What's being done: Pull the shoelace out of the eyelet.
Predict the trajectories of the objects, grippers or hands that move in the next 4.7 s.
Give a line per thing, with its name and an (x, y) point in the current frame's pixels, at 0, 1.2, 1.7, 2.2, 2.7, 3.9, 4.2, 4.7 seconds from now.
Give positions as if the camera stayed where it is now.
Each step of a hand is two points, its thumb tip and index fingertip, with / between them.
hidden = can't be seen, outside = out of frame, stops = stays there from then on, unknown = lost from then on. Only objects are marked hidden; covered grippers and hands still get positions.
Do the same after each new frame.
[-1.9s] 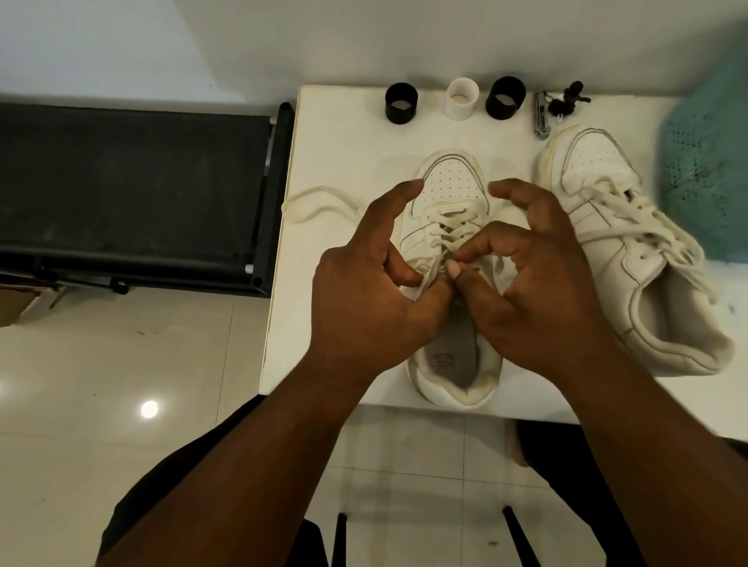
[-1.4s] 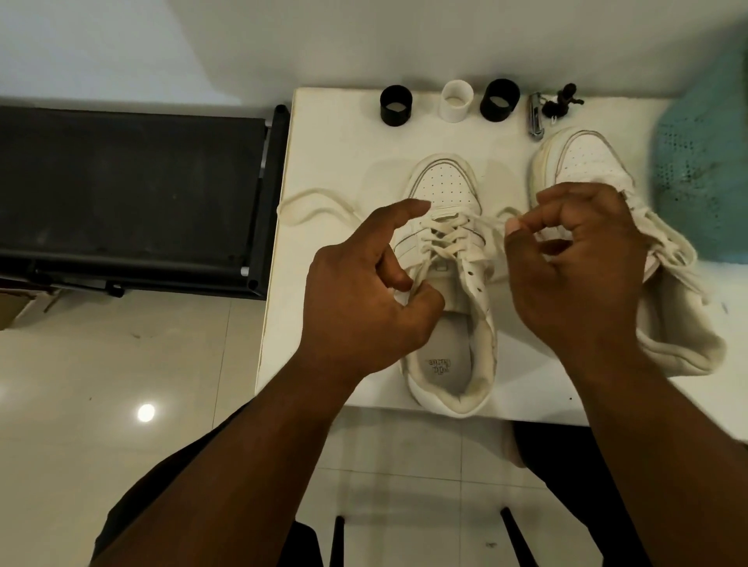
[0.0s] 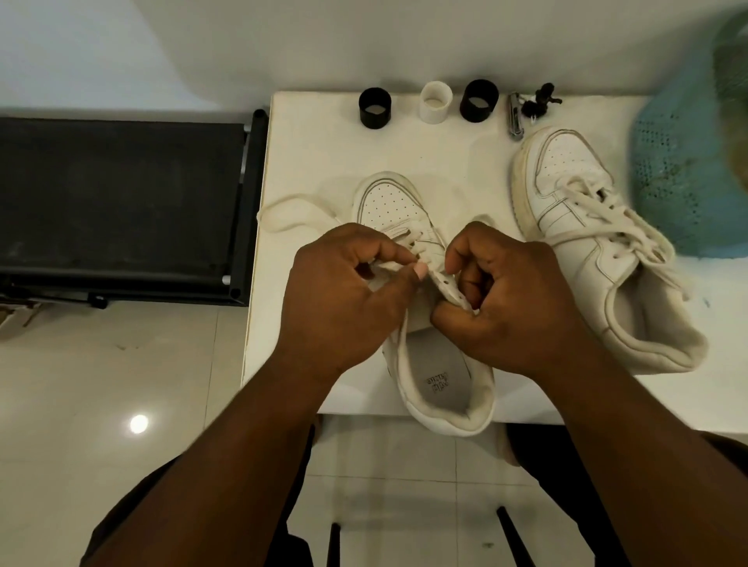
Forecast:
left hand: (420, 261)/(416, 255) (423, 252)/(401, 206) (411, 252)/(406, 249) (412, 256)/(412, 240) (371, 224)/(353, 184) (398, 236)/(391, 240) (389, 228)/(361, 191) (407, 305)/(398, 207)
right hand: (439, 301)/(451, 274) (431, 271)/(461, 285) (432, 272)/(459, 282) (433, 277)/(459, 281) (439, 285)/(459, 280) (443, 283)/(463, 279) (453, 277)/(449, 213) (415, 278)/(414, 254)

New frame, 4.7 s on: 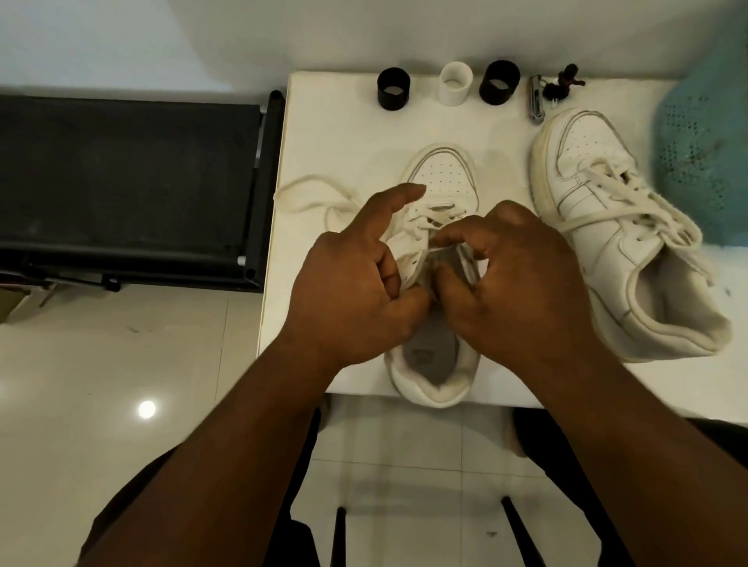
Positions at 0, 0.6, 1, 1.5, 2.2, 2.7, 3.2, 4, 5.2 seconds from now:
white sneaker: (435, 276) (435, 286) (436, 287) (433, 288) (435, 287) (436, 287) (434, 287) (438, 287) (445, 293)
white shoelace: (430, 222) (435, 234) (436, 233) (428, 231) (433, 233) (431, 232) (428, 228) (445, 235) (447, 242)
left hand: (427, 282)/(419, 184) (407, 283)/(399, 157) (404, 287)/(408, 170) (411, 284)/(405, 168) (407, 294)/(420, 174) (413, 288)/(419, 179) (419, 284)/(416, 177) (416, 278)/(427, 179) (440, 252)/(444, 234)
right hand: (435, 257)/(433, 233) (439, 243)/(438, 216) (463, 216)/(463, 226) (428, 264)/(433, 264) (455, 239)/(455, 238) (441, 248)/(448, 248) (430, 273)/(426, 260) (473, 221)/(487, 190) (456, 257)/(479, 233)

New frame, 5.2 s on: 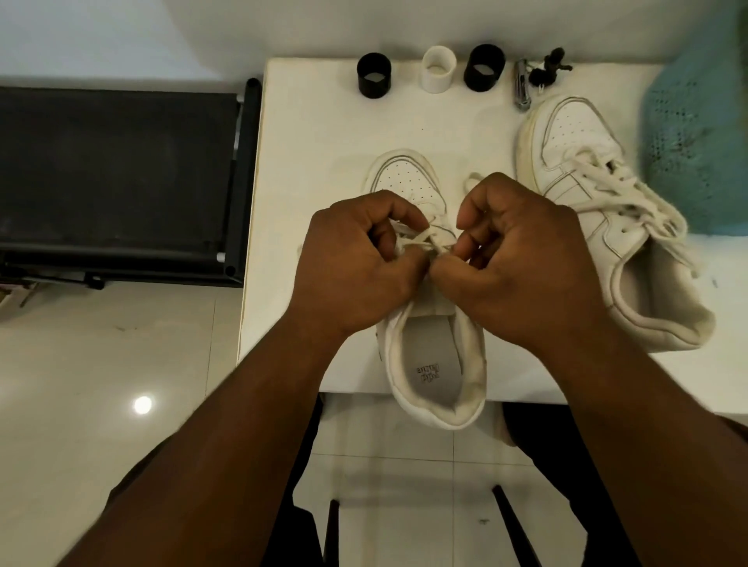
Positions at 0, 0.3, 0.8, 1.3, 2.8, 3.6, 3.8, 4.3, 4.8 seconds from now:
white sneaker: (425, 290) (425, 290) (412, 275) stops
white shoelace: (428, 236) (424, 224) (414, 214) (404, 211) (413, 226) (421, 222) (406, 218) (410, 230) (370, 229)
left hand: (422, 247)/(425, 228) (429, 233)/(419, 234) (384, 191)/(382, 191) (349, 171)/(357, 189) (432, 241)/(423, 197) (418, 228)/(416, 208) (375, 189)/(374, 194) (415, 239)/(413, 210) (305, 175)/(305, 183)
right hand: (435, 253)/(460, 227) (440, 246)/(461, 240) (447, 237)/(454, 250) (450, 238)/(455, 247) (442, 235)/(447, 248) (444, 239)/(448, 248) (447, 242)/(447, 251) (445, 240)/(448, 247) (447, 242)/(447, 244)

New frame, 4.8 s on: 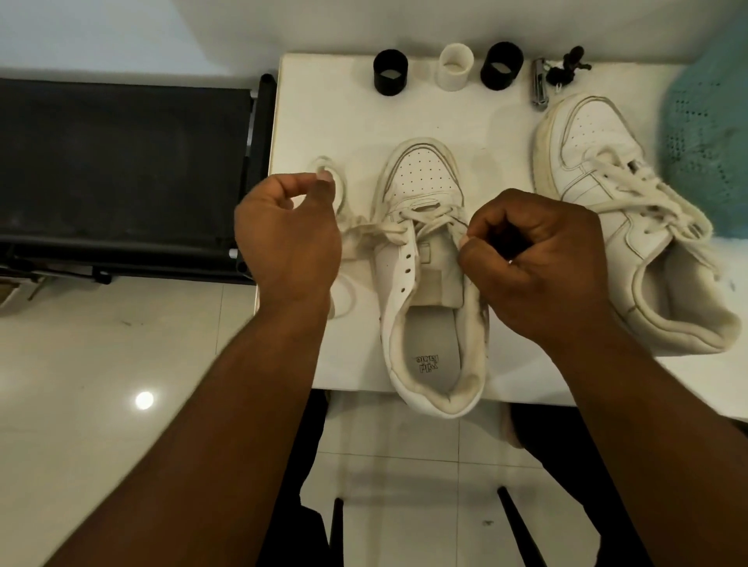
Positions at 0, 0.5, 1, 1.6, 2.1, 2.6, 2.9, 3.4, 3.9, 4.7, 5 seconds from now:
white sneaker: (430, 278) (431, 279) (432, 289) stops
white shoelace: (386, 227) (417, 216) (434, 230) (441, 226) (443, 227) (428, 235) (441, 233) (447, 227) (437, 230) (470, 229) (456, 228)
left hand: (322, 171)/(321, 179) (436, 294)/(428, 184) (404, 265)/(403, 155) (407, 264)/(399, 160) (414, 266)/(405, 163) (421, 265)/(410, 164) (422, 267)/(413, 166) (411, 271)/(413, 168) (413, 273)/(418, 175) (408, 273)/(422, 193) (410, 218)/(419, 199)
right hand: (466, 240)/(466, 243) (430, 279)/(428, 217) (470, 214)/(466, 223) (488, 197)/(491, 194) (505, 186)/(507, 181) (441, 245)/(442, 242) (455, 237)/(459, 197) (503, 199)/(508, 197) (478, 216)/(480, 216) (620, 147)/(604, 161) (499, 216)/(504, 190)

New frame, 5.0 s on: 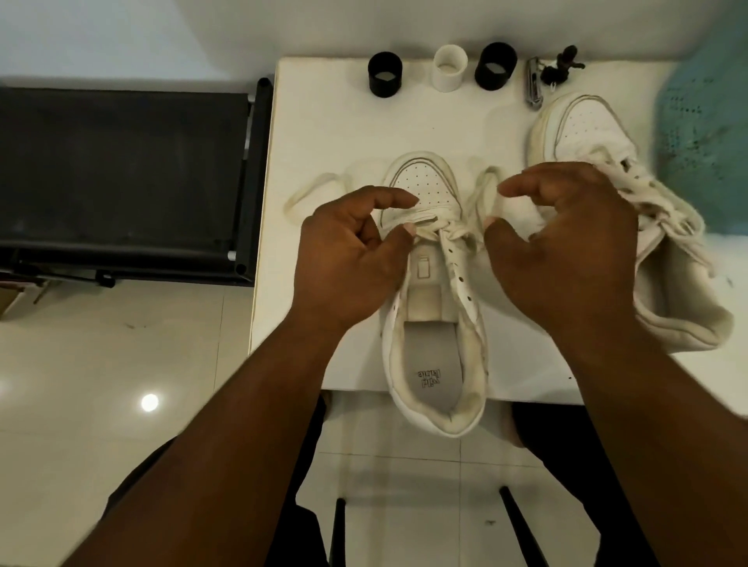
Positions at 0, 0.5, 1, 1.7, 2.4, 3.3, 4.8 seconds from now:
white shoelace: (450, 228) (426, 227) (426, 225) (419, 223) (428, 227) (430, 224) (405, 234)
left hand: (405, 218)/(413, 200) (394, 210)/(401, 210) (398, 185)/(393, 201) (368, 169)/(363, 175) (441, 233)/(428, 198) (420, 213)/(412, 213) (347, 180)/(317, 169)
right hand: (492, 215)/(497, 190) (448, 254)/(468, 209) (452, 253)/(462, 213) (453, 253)/(461, 213) (454, 244)/(459, 211) (451, 252)/(451, 196) (447, 262)/(456, 236)

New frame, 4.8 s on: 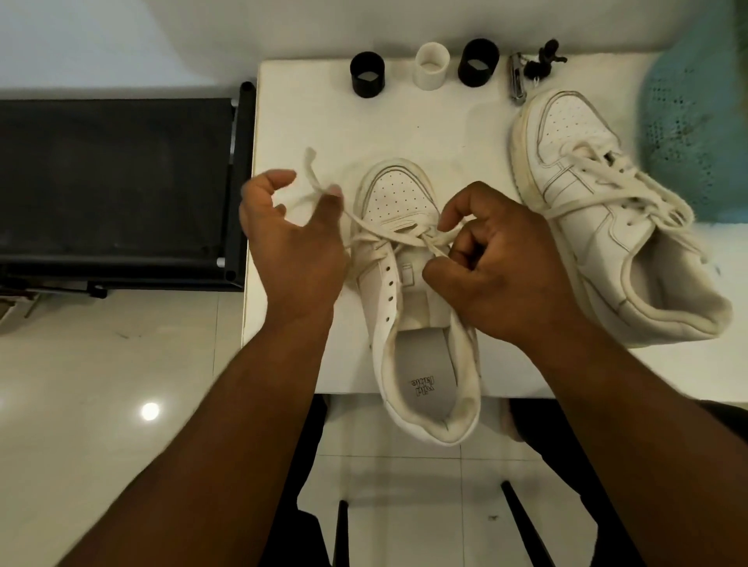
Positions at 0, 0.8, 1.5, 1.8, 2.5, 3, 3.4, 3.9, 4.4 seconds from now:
white sneaker: (415, 300) (418, 297) (410, 292) (411, 294) (411, 302) (417, 309) (417, 311) (415, 311) (421, 317)
white shoelace: (392, 235) (411, 226) (391, 219) (389, 224) (407, 235) (405, 242) (414, 241) (420, 236) (410, 250)
left hand: (330, 182)/(300, 173) (401, 209)/(389, 218) (322, 176)/(320, 180) (420, 227)/(399, 179) (390, 257)/(373, 278) (398, 255)/(382, 281) (394, 258)/(381, 284) (390, 260)/(373, 285) (403, 258)/(380, 290)
right hand: (434, 262)/(441, 236) (442, 235)/(451, 256) (446, 243)/(451, 257) (436, 237)/(446, 251) (436, 218)/(434, 230) (417, 247)/(419, 248) (414, 263)/(413, 232) (463, 202)/(467, 208) (417, 259)/(420, 255)

